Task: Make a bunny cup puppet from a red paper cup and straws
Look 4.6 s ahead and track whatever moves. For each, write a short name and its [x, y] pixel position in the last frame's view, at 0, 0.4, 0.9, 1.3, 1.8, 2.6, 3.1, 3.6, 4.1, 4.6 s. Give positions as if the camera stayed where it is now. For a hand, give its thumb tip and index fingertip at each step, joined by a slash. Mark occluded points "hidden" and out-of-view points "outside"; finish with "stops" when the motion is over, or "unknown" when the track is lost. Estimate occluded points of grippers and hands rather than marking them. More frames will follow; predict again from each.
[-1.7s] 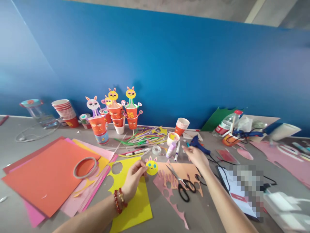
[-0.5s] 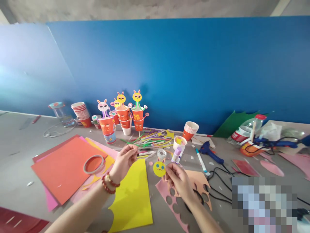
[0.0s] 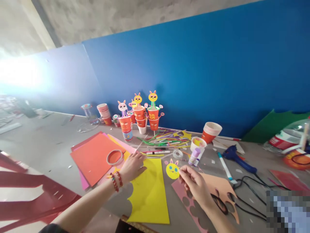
red paper cup: [212, 131] [212, 131] [212, 131] [212, 131] [212, 131] [213, 131] [221, 113] [166, 171] [152, 161] [142, 156]
black-handled scissors: [216, 201] [216, 201] [216, 201] [216, 201] [216, 201] [216, 201] [216, 201] [216, 201] [216, 201] [204, 194]
left hand: [145, 167]/[147, 160] [144, 166]/[150, 163] [147, 163]/[152, 161] [162, 185]/[167, 180] [170, 148]/[173, 149] [218, 131]/[218, 128] [218, 113]/[218, 114] [158, 160]/[158, 161] [154, 162]/[158, 163] [142, 156]/[147, 155]
right hand: [179, 169]/[181, 177] [177, 172]/[182, 180] [184, 171]/[185, 178] [186, 168]/[185, 174] [177, 173]/[178, 181] [176, 184]/[176, 187] [177, 177]/[181, 185] [167, 184]/[173, 164] [194, 192]/[191, 186] [214, 202]/[201, 192]

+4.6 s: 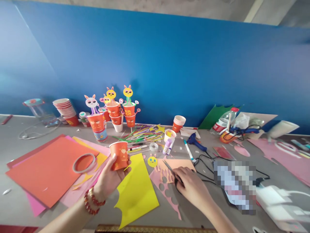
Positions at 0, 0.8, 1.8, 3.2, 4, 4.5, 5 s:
red paper cup: [119, 155] [124, 165] [137, 152] [138, 153] [136, 153] stops
black-handled scissors: [175, 176] [180, 178] [153, 159] hidden [163, 182] [161, 182] [160, 182]
left hand: [119, 155]/[125, 152] [122, 164]/[131, 161] [136, 154]/[145, 143] [136, 149]/[144, 151] [134, 150]/[141, 151] [134, 152]/[142, 152] [135, 152]/[144, 153]
right hand: [182, 180]/[173, 175] [189, 186]/[176, 175] [157, 166]/[153, 151] unknown

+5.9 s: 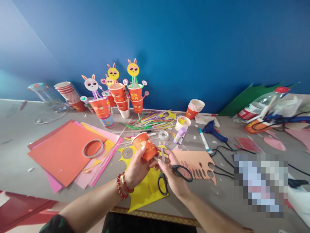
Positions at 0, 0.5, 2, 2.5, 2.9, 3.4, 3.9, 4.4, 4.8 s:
red paper cup: [145, 146] [145, 147] [149, 149] [149, 148] [150, 149] stops
black-handled scissors: [168, 168] [167, 169] [172, 168] [171, 169] [171, 169] [172, 173] [172, 170] stops
left hand: [147, 145]/[157, 147] [147, 145]/[153, 145] [150, 147]/[153, 148] [149, 147]/[155, 148] [152, 150]/[159, 156] [152, 150]/[156, 150] [153, 151]/[158, 158] [150, 150]/[155, 152] [152, 151]/[157, 154]
right hand: [159, 159]/[157, 151] [159, 162]/[156, 148] [163, 160]/[165, 140] [163, 162]/[164, 141] [165, 159]/[166, 140] [163, 163]/[161, 145] [165, 160]/[167, 140] stops

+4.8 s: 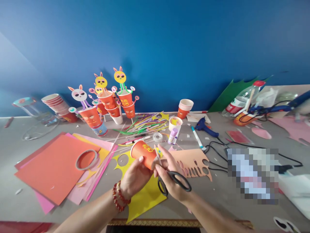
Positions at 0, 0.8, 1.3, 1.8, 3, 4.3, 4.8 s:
right hand: [158, 164]/[157, 144] [155, 167]/[153, 146] [158, 159]/[155, 144] [157, 159]/[154, 145] [155, 167]/[149, 150] [158, 158]/[153, 145] [157, 160]/[155, 145]

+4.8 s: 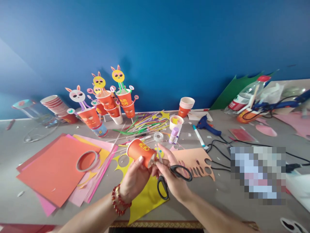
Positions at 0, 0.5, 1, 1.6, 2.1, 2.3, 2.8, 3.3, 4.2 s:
red paper cup: [141, 153] [141, 154] [141, 151] [147, 156] [154, 164] [154, 169] [150, 171] [147, 167] [150, 160]
black-handled scissors: [166, 170] [166, 177] [182, 165] [178, 171] [177, 169] [176, 166] [173, 163] [174, 169] [174, 171]
left hand: [145, 155]/[153, 158] [145, 155]/[150, 158] [139, 150]/[147, 149] [153, 166]/[148, 146] [158, 175]/[148, 146] [155, 169]/[151, 151] [154, 166]/[149, 166] [148, 158]/[150, 158] [148, 158]/[149, 159]
right hand: [158, 161]/[156, 145] [156, 170]/[150, 152] [174, 156]/[174, 139] [169, 162]/[162, 156] [169, 162]/[164, 152] [168, 161]/[161, 153] [161, 156]/[159, 157] [162, 161]/[161, 163] [158, 162]/[155, 161]

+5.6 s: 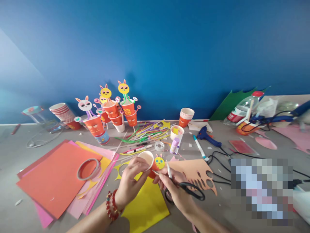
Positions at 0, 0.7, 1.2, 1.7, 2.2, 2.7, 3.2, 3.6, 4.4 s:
black-handled scissors: [172, 183] [173, 189] [172, 188] [172, 181] [173, 182] [174, 188] [173, 181] [176, 189] [172, 179]
left hand: [149, 170]/[152, 172] [147, 170]/[151, 172] [146, 170]/[150, 172] [146, 171]/[153, 171] [146, 170]/[151, 172] [146, 170]/[149, 172] [146, 170]/[153, 171] [148, 170]/[151, 172] [148, 169]/[157, 162]
right hand: [160, 173]/[157, 181] [159, 176]/[156, 180] [158, 177]/[155, 181] [159, 170]/[157, 179] [159, 172]/[156, 180] [158, 176]/[156, 182] [160, 169]/[159, 180] [160, 177]/[158, 182] [161, 166]/[159, 174]

